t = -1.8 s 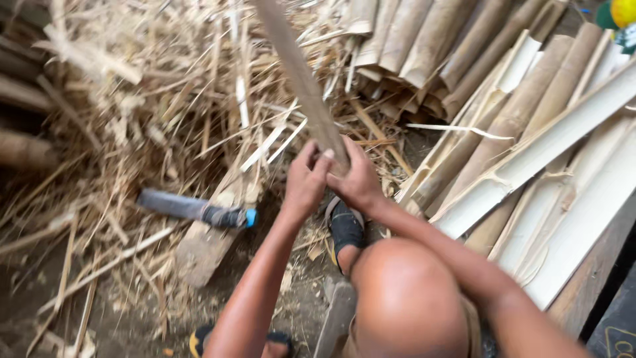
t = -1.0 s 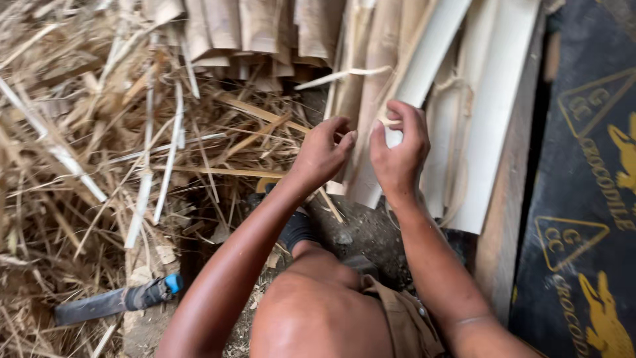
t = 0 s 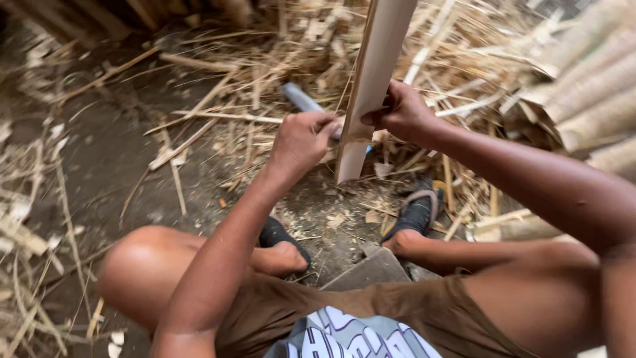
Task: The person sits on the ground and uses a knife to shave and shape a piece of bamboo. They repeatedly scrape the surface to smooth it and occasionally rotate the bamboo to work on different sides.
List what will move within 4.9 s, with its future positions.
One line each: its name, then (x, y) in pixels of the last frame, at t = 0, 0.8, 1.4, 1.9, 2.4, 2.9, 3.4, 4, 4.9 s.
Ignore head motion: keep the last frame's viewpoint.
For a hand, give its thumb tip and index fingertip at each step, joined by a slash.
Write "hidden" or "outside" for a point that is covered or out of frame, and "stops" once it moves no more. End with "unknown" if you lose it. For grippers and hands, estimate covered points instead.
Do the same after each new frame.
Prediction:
knife with black and blue handle: (320, 114) (274, 116) (247, 121) (244, 133) (244, 144) (266, 138) (190, 151) (221, 133) (239, 152)
split bamboo piece with pale inner face: (380, 55) (52, 142) (1, 244) outside (28, 212) outside (31, 196) (13, 190) (40, 185)
left hand: (339, 124)/(338, 118) (170, 108)/(164, 97) (65, 86)/(51, 88) (83, 101)/(39, 103) (76, 125)/(7, 131) (66, 142)/outside (104, 181)/outside (92, 165)/outside (53, 183)/outside
right hand: (363, 118)/(360, 95) (284, 136)/(290, 135) (270, 164)/(275, 155) (275, 171)/(277, 162) (276, 178)/(277, 165) (291, 178)/(298, 168) (258, 214)/(250, 197) (264, 178)/(262, 163) (268, 183)/(268, 170)

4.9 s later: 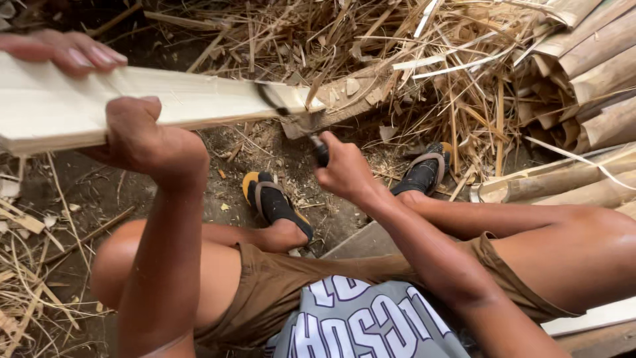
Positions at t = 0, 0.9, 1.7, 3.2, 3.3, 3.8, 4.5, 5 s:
knife with black and blue handle: (298, 119) (310, 118) (295, 96) (310, 92) (294, 112) (267, 91) (344, 108) (285, 108)
split bamboo piece with pale inner face: (174, 99) (174, 87) (260, 134) (206, 115) (199, 109) (205, 87) (189, 75) (211, 101)
left hand: (139, 98)/(53, 57) (132, 89)/(86, 75) (251, 163)/(198, 134) (171, 131)/(101, 98) (179, 125)/(108, 90) (190, 112)/(125, 74) (103, 59)/outside (146, 117)/(196, 92)
right hand: (320, 160)/(324, 147) (335, 153)/(340, 142) (315, 164)/(320, 152) (325, 142)/(326, 131) (317, 146)/(318, 135) (320, 137)/(322, 122) (346, 133)/(354, 126) (344, 168)/(342, 172)

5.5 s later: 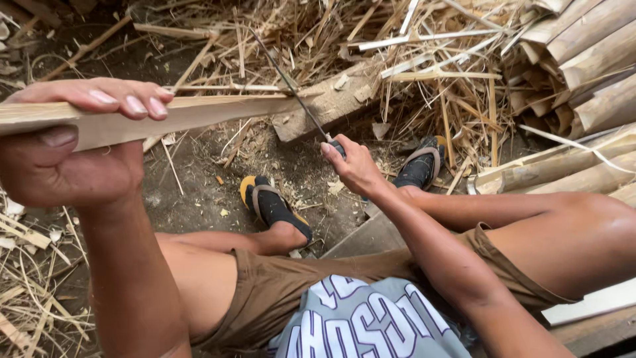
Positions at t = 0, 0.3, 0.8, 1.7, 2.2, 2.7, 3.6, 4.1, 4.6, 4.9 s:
knife with black and blue handle: (306, 111) (303, 137) (344, 120) (242, 124) (311, 109) (339, 114) (308, 128) (334, 127) (329, 127) (292, 116)
split bamboo piece with pale inner face: (174, 112) (176, 110) (160, 118) (165, 109) (153, 110) (153, 115) (152, 109) (151, 106) (166, 91) (190, 91)
left hand: (60, 130)/(113, 115) (29, 126)/(79, 114) (31, 135)/(82, 120) (66, 127)/(108, 94) (30, 125)/(55, 88) (20, 125)/(40, 89) (54, 93)/(3, 68) (50, 88)/outside (126, 74)/(38, 58) (162, 67)/(27, 70)
right hand: (320, 149)/(328, 156) (315, 158)/(323, 163) (343, 137)/(354, 147) (297, 176)/(302, 171) (316, 135)/(323, 145) (344, 129)/(353, 142) (315, 161)/(323, 166) (339, 148)/(348, 160) (337, 149)/(346, 166) (307, 165)/(314, 173)

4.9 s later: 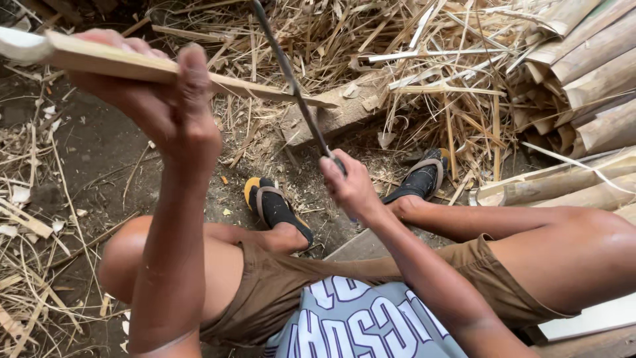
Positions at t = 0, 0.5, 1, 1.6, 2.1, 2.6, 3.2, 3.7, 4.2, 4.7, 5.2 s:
knife with black and blue handle: (306, 114) (336, 122) (326, 123) (313, 114) (350, 124) (342, 138) (329, 102) (319, 106) (320, 122) (321, 110) (323, 114)
split bamboo piece with pale inner face: (214, 84) (194, 69) (201, 54) (214, 49) (214, 51) (186, 52) (183, 99) (183, 99) (189, 105) (191, 94) (195, 98)
left hand: (190, 59)/(66, 54) (161, 57)/(42, 44) (134, 24)/(36, 18) (113, 8)/(31, 6) (131, 26)/(52, 3) (231, 49)/(214, 42) (222, 86)/(223, 76) (225, 84)/(224, 77) (225, 87)/(221, 82) (238, 81)/(230, 71) (249, 84)/(233, 66)
right hand: (319, 162)/(324, 171) (340, 144)/(346, 155) (342, 159)/(344, 161) (335, 150)/(338, 157) (355, 149)/(362, 158) (340, 162)/(349, 158) (328, 134)/(338, 124) (325, 139)/(331, 138) (325, 146)/(328, 142) (326, 136)/(330, 133) (328, 133)/(332, 132)

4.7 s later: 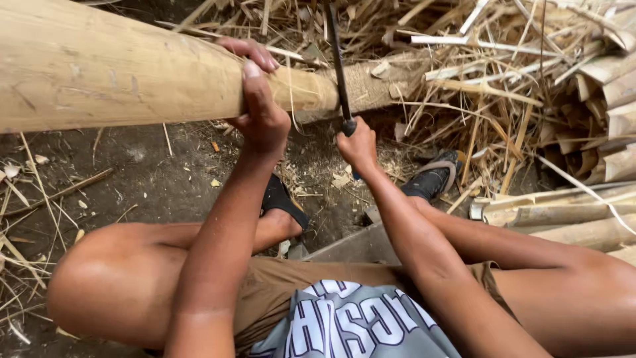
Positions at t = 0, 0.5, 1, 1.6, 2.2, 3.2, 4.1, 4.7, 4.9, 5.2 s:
knife with black and blue handle: (344, 97) (346, 104) (350, 109) (350, 137) (345, 127) (277, 136) (316, 127) (310, 132) (338, 125) (257, 136)
split bamboo piece with pale inner face: (194, 80) (198, 85) (194, 88) (240, 134) (271, 64) (136, 192) (127, 187) (143, 173) (124, 169) (194, 219)
left hand: (259, 71)/(251, 56) (272, 77)/(256, 48) (273, 89)/(240, 54) (249, 126)/(256, 129) (260, 70)/(259, 62) (74, 209)/outside (25, 218)/outside outside outside (105, 265)/outside
right hand: (343, 130)/(349, 127) (347, 128)/(352, 128) (346, 142)/(351, 138) (335, 166)/(338, 165) (334, 173)/(339, 173) (297, 210)/(305, 196) (323, 178)/(330, 172) (330, 171)/(337, 163) (338, 164)/(346, 163) (305, 214)/(311, 195)

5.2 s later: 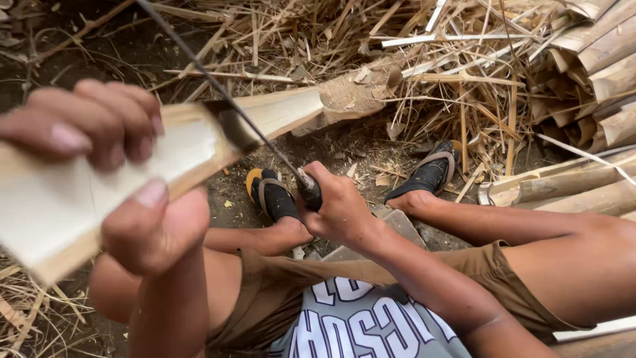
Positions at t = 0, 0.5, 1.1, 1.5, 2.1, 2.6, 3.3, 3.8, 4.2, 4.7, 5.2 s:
knife with black and blue handle: (253, 127) (293, 101) (277, 118) (325, 128) (302, 129) (298, 117) (316, 114) (340, 117) (342, 125) (302, 151) (320, 114)
split bamboo piece with pale inner face: (204, 144) (184, 138) (180, 125) (171, 128) (178, 122) (171, 116) (190, 120) (169, 120) (163, 116) (162, 75) (172, 65)
left hand: (145, 180)/(76, 143) (114, 180)/(47, 142) (105, 162)/(47, 118) (87, 153)/(50, 121) (8, 149)/(71, 89) (1, 123)/(48, 93) (22, 135)/(120, 124) outside/(74, 116) (17, 119)/(49, 95) (123, 84)/(66, 49) (128, 75)/(10, 23)
right hand: (306, 190)/(309, 172) (311, 151)/(318, 143) (323, 153)/(325, 145) (339, 156)/(346, 148) (326, 178)/(331, 168) (336, 169)/(338, 164) (344, 175)/(350, 166) (360, 159)/(362, 156) (352, 161)/(358, 156) (321, 186)/(323, 173) (345, 169)/(348, 166)

